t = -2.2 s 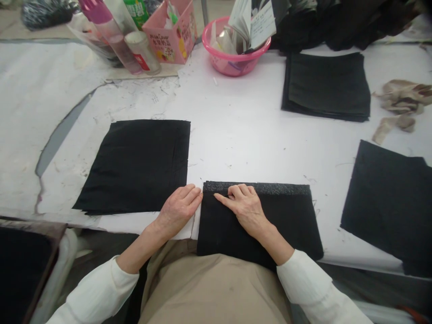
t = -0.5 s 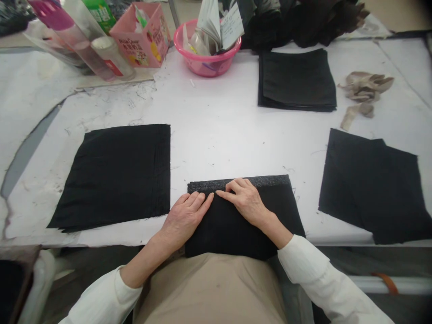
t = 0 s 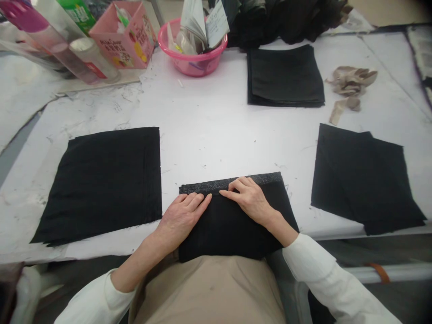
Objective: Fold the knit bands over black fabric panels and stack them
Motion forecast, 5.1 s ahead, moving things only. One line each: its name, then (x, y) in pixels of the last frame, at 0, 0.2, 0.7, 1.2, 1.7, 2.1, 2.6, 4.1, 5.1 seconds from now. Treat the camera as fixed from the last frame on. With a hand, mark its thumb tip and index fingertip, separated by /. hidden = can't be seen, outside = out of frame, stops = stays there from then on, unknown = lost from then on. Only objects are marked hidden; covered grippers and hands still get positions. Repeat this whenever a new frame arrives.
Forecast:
left hand: (196, 207)/(210, 195) (200, 206)/(213, 195) (210, 202)/(224, 193) (221, 200)/(236, 191) (229, 198)/(244, 190) (231, 199)/(246, 191) (242, 198)/(256, 190) (265, 194)/(275, 187) (266, 193)/(282, 184)
right hand: (230, 195)/(221, 193) (231, 195)/(223, 192) (245, 193)/(236, 190) (253, 192)/(244, 190) (263, 191)/(254, 188) (262, 191)/(254, 188) (274, 189)/(266, 186) (289, 189)/(280, 184) (295, 187)/(286, 184)

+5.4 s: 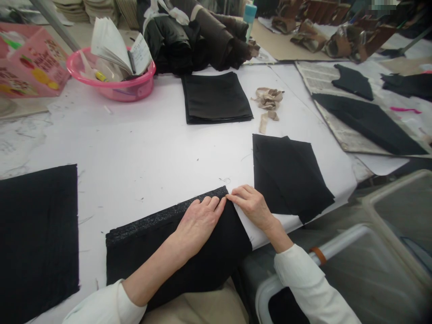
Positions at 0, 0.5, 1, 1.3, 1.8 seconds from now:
black fabric panel: (178, 253) (183, 253) (178, 259) (173, 265) (175, 264)
left hand: (212, 212)/(225, 198) (211, 215)/(217, 203) (123, 262)/(135, 241) (114, 266)/(116, 254) (130, 255)/(135, 238)
right hand: (235, 200)/(226, 197) (235, 204)/(223, 196) (235, 205)/(222, 196) (219, 206)/(214, 201) (204, 217)/(204, 217)

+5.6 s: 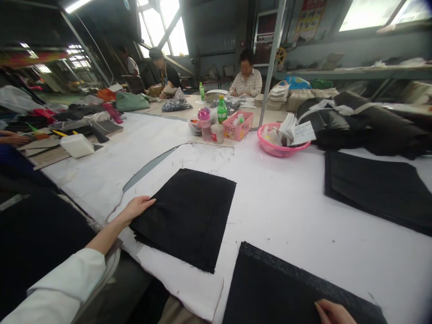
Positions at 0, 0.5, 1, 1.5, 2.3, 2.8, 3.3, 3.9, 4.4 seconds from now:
black fabric panel: (290, 302) (290, 302) (290, 302) (290, 302) (290, 302) (290, 302) (290, 302) outside outside
left hand: (159, 200)/(154, 206) (161, 201)/(153, 206) (158, 206)/(149, 204) (184, 267)/(190, 250) (183, 272)/(190, 258) outside/(242, 300) outside (250, 291)/(253, 281) (253, 278)/(255, 263)

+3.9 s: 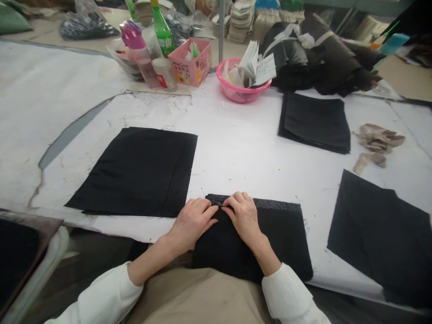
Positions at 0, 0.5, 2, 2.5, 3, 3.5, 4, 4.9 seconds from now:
black fabric panel: (251, 239) (253, 236) (258, 238) (255, 232) stops
left hand: (214, 218)/(217, 211) (217, 209)/(218, 198) (218, 211)/(213, 208) (210, 200)/(210, 201) (208, 205)/(212, 204) stops
right hand: (223, 207)/(226, 207) (229, 211)/(227, 214) (226, 211)/(223, 204) (228, 208)/(222, 203) (229, 207)/(219, 202) stops

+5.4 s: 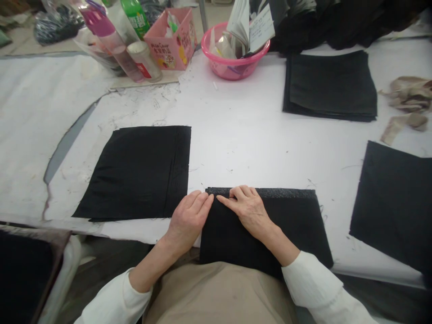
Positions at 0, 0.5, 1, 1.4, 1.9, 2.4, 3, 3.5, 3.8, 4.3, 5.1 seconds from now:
left hand: (207, 205)/(215, 197) (211, 208)/(220, 198) (214, 209)/(222, 199) (215, 211)/(224, 200) (216, 211)/(229, 199) (218, 210)/(234, 200) (227, 210)/(244, 200) (233, 208)/(249, 200) (243, 209)/(257, 201) (250, 207)/(265, 202) (258, 208)/(276, 203)
right hand: (230, 203)/(219, 197) (228, 203)/(220, 197) (239, 202)/(231, 198) (241, 204)/(232, 198) (255, 203)/(245, 199) (259, 204)/(248, 199) (272, 202)/(261, 200) (273, 205)/(263, 200) (274, 205)/(263, 201) (287, 205)/(276, 201) (300, 206)/(289, 202)

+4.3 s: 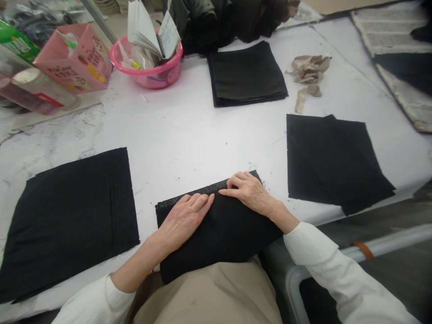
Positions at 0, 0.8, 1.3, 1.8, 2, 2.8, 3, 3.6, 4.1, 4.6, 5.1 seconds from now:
left hand: (199, 208)/(213, 196) (206, 205)/(222, 194) (215, 202)/(230, 191) (220, 200)/(234, 189) (224, 199)/(236, 190) (230, 196)/(244, 186) (233, 195)/(244, 187) (240, 193)/(251, 184) (242, 192)/(253, 184) stops
right hand: (229, 193)/(220, 192) (240, 189)/(231, 189) (243, 188)/(235, 188) (249, 187)/(241, 186) (250, 187)/(241, 186) (259, 183)/(251, 182) (259, 184)/(250, 182) (264, 182)/(257, 181) (266, 182)/(259, 180) (272, 178)/(264, 173) (269, 181)/(261, 180)

